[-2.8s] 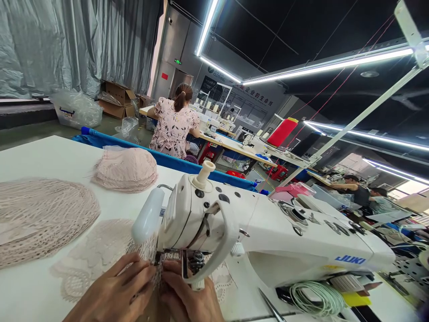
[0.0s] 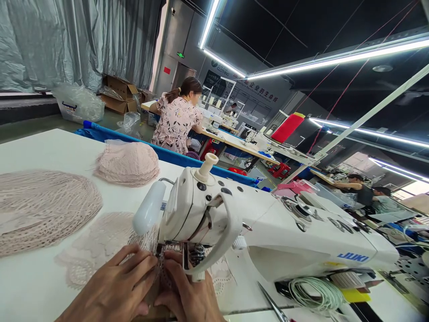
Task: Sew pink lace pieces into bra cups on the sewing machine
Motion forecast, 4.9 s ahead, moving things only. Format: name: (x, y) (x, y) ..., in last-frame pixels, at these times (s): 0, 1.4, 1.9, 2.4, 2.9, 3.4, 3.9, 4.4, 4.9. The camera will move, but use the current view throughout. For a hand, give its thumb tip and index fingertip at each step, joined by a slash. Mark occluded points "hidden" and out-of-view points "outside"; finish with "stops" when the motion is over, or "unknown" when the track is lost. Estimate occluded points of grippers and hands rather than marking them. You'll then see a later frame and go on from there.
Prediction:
left hand: (163, 293)/(159, 275) (160, 284)/(160, 279) (161, 288)/(163, 275) (158, 282)/(162, 272) (154, 287)/(162, 275) (155, 281)/(160, 273) (157, 289)/(160, 272) (159, 291)/(163, 275) (157, 292)/(163, 281)
right hand: (154, 289)/(163, 262) (145, 297)/(159, 278) (167, 275)/(165, 268) (169, 264)/(166, 264) (167, 282)/(164, 266) (168, 285)/(165, 266) (165, 287)/(162, 269) (170, 275)/(166, 278) (171, 276)/(167, 271)

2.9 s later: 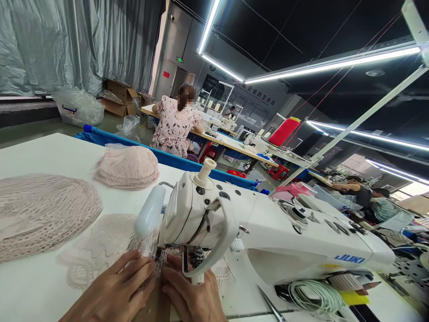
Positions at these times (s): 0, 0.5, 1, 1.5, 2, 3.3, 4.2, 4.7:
left hand: (154, 291)/(162, 280) (155, 285)/(160, 277) (157, 293)/(159, 277) (158, 295)/(163, 279) (157, 297)/(163, 285) (155, 292)/(164, 279) (151, 286)/(161, 280) (150, 281)/(164, 277)
right hand: (167, 286)/(163, 270) (168, 289)/(164, 270) (165, 291)/(162, 273) (170, 279)/(166, 282) (171, 280)/(167, 274) (164, 286)/(162, 270) stops

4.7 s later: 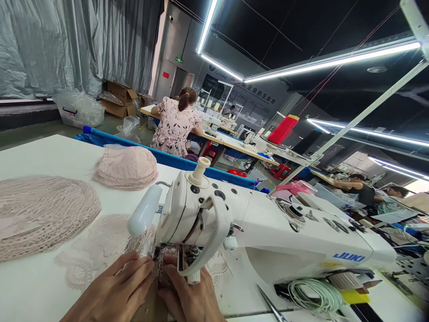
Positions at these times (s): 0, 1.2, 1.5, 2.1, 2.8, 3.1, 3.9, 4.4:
pink lace piece: (141, 247) (140, 247) (140, 247) (141, 247) (141, 247) (141, 248) (142, 241) (128, 240)
left hand: (148, 280)/(162, 276) (150, 282)/(160, 279) (151, 280)/(156, 281) (153, 283)/(156, 280) (156, 288)/(155, 278) (144, 277)/(156, 282) (150, 269)/(157, 265) (125, 267)/(142, 256)
right hand: (163, 290)/(163, 269) (161, 287)/(160, 266) (156, 291)/(161, 266) (154, 295)/(160, 267) (155, 296)/(154, 287) (151, 300)/(154, 289) (163, 293)/(160, 275) (174, 277)/(187, 268)

